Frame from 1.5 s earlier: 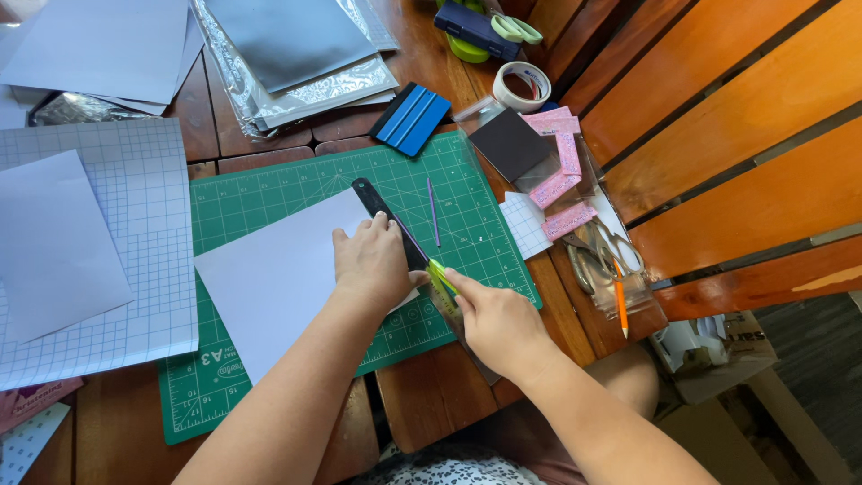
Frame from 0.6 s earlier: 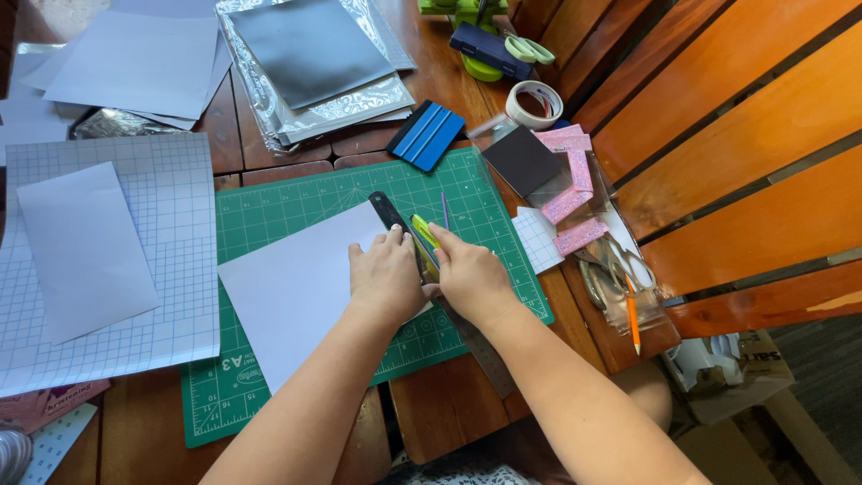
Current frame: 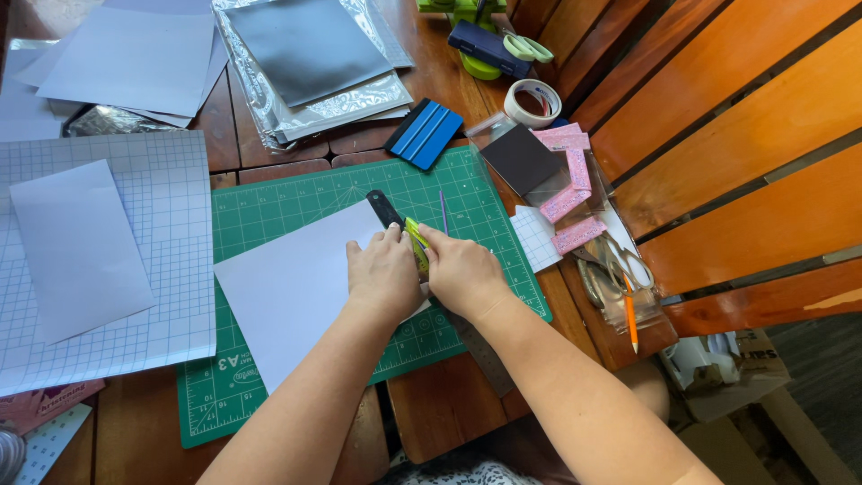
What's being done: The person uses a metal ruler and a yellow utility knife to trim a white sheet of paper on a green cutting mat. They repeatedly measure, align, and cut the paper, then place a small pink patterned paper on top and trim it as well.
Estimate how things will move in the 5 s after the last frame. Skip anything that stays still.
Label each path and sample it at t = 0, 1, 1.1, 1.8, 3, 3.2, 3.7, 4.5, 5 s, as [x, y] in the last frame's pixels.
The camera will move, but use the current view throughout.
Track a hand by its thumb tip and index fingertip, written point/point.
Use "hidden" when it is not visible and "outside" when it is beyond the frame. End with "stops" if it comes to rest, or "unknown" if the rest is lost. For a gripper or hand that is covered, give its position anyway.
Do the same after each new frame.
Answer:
yellow utility knife: [418, 242] [447, 283] [452, 288] [470, 259] [437, 269] [452, 290] [500, 291] [504, 249] [504, 249]
thin purple paper strip: hidden hidden hidden hidden hidden [428, 252] [428, 252] [425, 240] [443, 223]
right hand: [431, 251]/[419, 229] [473, 302]/[456, 278] [476, 307]/[459, 282] [491, 287]/[478, 256] [460, 285]/[444, 265] [477, 310]/[458, 283] [519, 312]/[501, 284] [428, 249]/[426, 230] [451, 247]/[449, 233]

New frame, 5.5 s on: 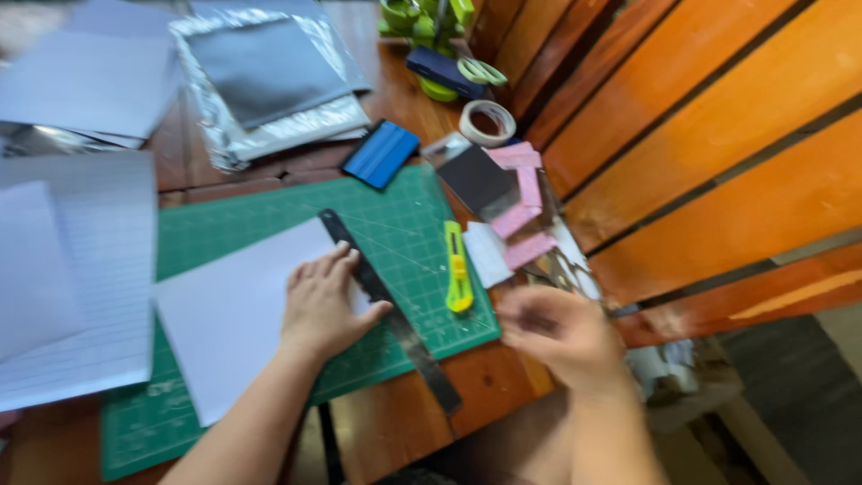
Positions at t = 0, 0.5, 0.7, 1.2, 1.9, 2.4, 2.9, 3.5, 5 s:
left hand: [384, 307]/[356, 255] [390, 301]/[362, 255] [389, 303]/[361, 256] [351, 340]/[339, 292] outside/[302, 435] outside/[306, 430] outside/[308, 432] outside/[307, 428] [203, 423]/[181, 391]
right hand: [504, 334]/[505, 307] [734, 343]/[736, 331] [740, 341]/[739, 332] [526, 388]/[523, 386] [384, 447]/[341, 433] [377, 449]/[335, 435] [376, 452]/[332, 441] [380, 453]/[337, 435] [384, 382]/[382, 371]

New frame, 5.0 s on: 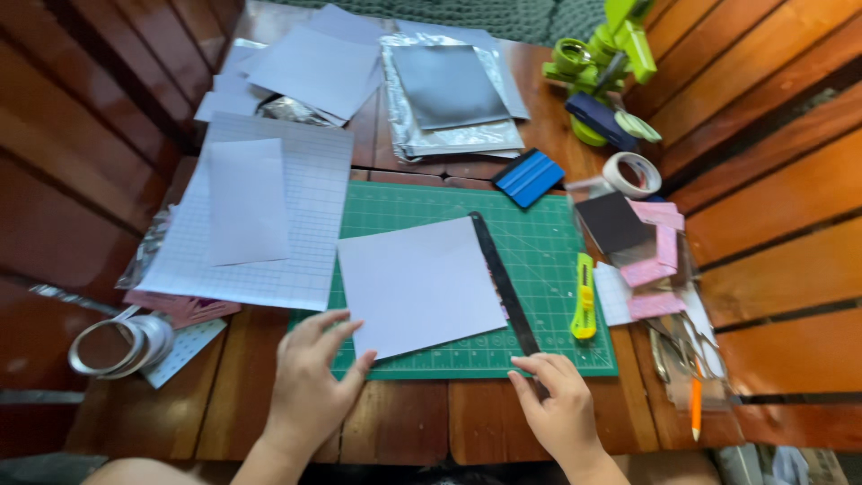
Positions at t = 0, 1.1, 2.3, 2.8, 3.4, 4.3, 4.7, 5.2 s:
metal ruler: [508, 299] [508, 299] [508, 299] [508, 299] [508, 299] [520, 307] [534, 289] [534, 292]
white sheet of paper: [420, 286] [420, 286] [420, 286] [420, 286] [420, 286] [423, 282] [442, 268] [411, 291]
pink patterned photo card: [500, 300] [500, 300] [500, 300] [500, 300] [500, 300] [516, 289] [523, 285] [500, 274]
small white grid-backed paper: [613, 294] [613, 294] [617, 284] [655, 278] [586, 277] [594, 272] stops
left hand: [372, 354]/[360, 323] [387, 363]/[381, 328] [386, 359]/[381, 332] [386, 357]/[378, 331] [452, 342]/[457, 322] [453, 340]/[456, 326] [467, 324]/[477, 309] [433, 349]/[444, 335]
right hand: [514, 373]/[514, 363] [634, 345]/[629, 330] [630, 306]/[617, 304] [690, 295]/[680, 282] [605, 266]/[601, 247] [491, 289]/[501, 283] [518, 268]/[528, 260] [514, 266]/[531, 256]

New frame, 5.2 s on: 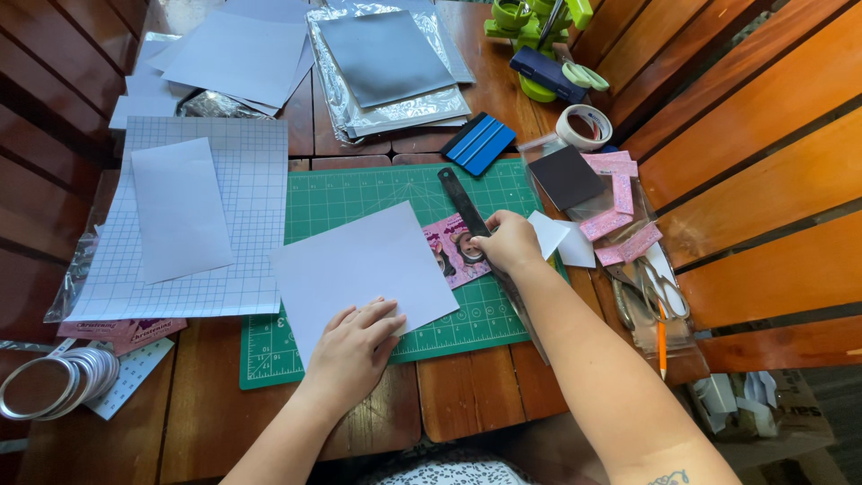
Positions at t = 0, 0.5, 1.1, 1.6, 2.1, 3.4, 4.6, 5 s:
metal ruler: [494, 263] [490, 261] [499, 267] [499, 267] [499, 267] [532, 208] [499, 201] [476, 281]
small white grid-backed paper: [548, 234] [548, 234] [535, 236] [537, 238] [484, 222] [479, 240] stops
left hand: [394, 338]/[405, 321] [442, 286]/[428, 249] [435, 266]/[428, 252] [435, 267]/[428, 256] [434, 266]/[430, 258] [435, 269]/[461, 247] [434, 267]/[426, 240] [422, 252]/[421, 237]
right hand: [471, 240]/[488, 227] [473, 242]/[485, 226] [542, 246]/[566, 218] [531, 249]/[556, 209] [495, 230]/[497, 228] [556, 293]/[554, 273] [510, 245]/[513, 236] [467, 315]/[483, 273]

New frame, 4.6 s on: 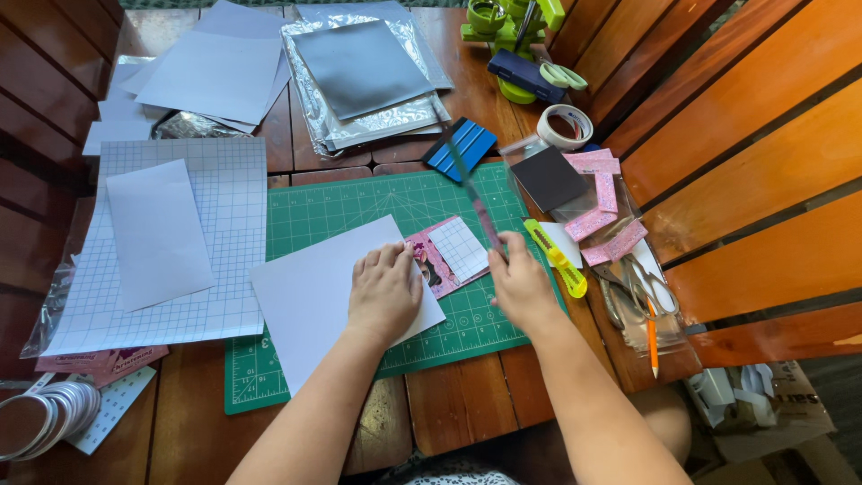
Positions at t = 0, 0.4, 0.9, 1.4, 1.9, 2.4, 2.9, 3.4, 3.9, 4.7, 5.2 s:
metal ruler: [480, 209] [460, 292] [444, 296] stops
left hand: [419, 278]/[410, 251] [406, 263]/[404, 248] [432, 274]/[420, 241] [445, 289]/[415, 237] [439, 282]/[418, 235] [441, 288]/[419, 239] [442, 287]/[420, 239] [442, 288]/[420, 240] [442, 288]/[420, 240] [436, 281]/[424, 249] [437, 280]/[423, 248]
right hand: [492, 252]/[496, 243] [451, 326]/[467, 282] [444, 323]/[448, 287] [458, 348]/[461, 307] stops

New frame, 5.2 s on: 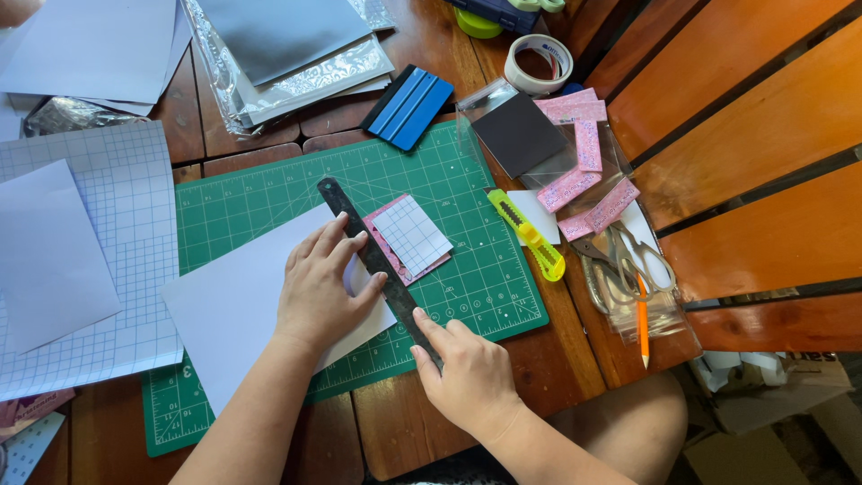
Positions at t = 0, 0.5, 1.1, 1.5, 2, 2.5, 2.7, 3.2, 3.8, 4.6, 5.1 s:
yellow utility knife: [527, 234] [527, 234] [527, 234] [527, 234] [526, 220] [387, 227] [380, 230] [373, 233] [370, 236] [384, 264] [397, 294]
left hand: [382, 276]/[364, 238] [381, 277]/[364, 237] [384, 278]/[365, 237] [394, 289]/[362, 233] stops
right hand: [416, 351]/[417, 310] [416, 350]/[416, 310] [415, 351]/[415, 309] [437, 322]/[452, 283] [531, 248]/[544, 216] [388, 248]/[385, 209] [386, 243]/[380, 215] [384, 248]/[372, 220] [385, 255]/[372, 230] [401, 282]/[386, 253] [413, 321]/[400, 287]

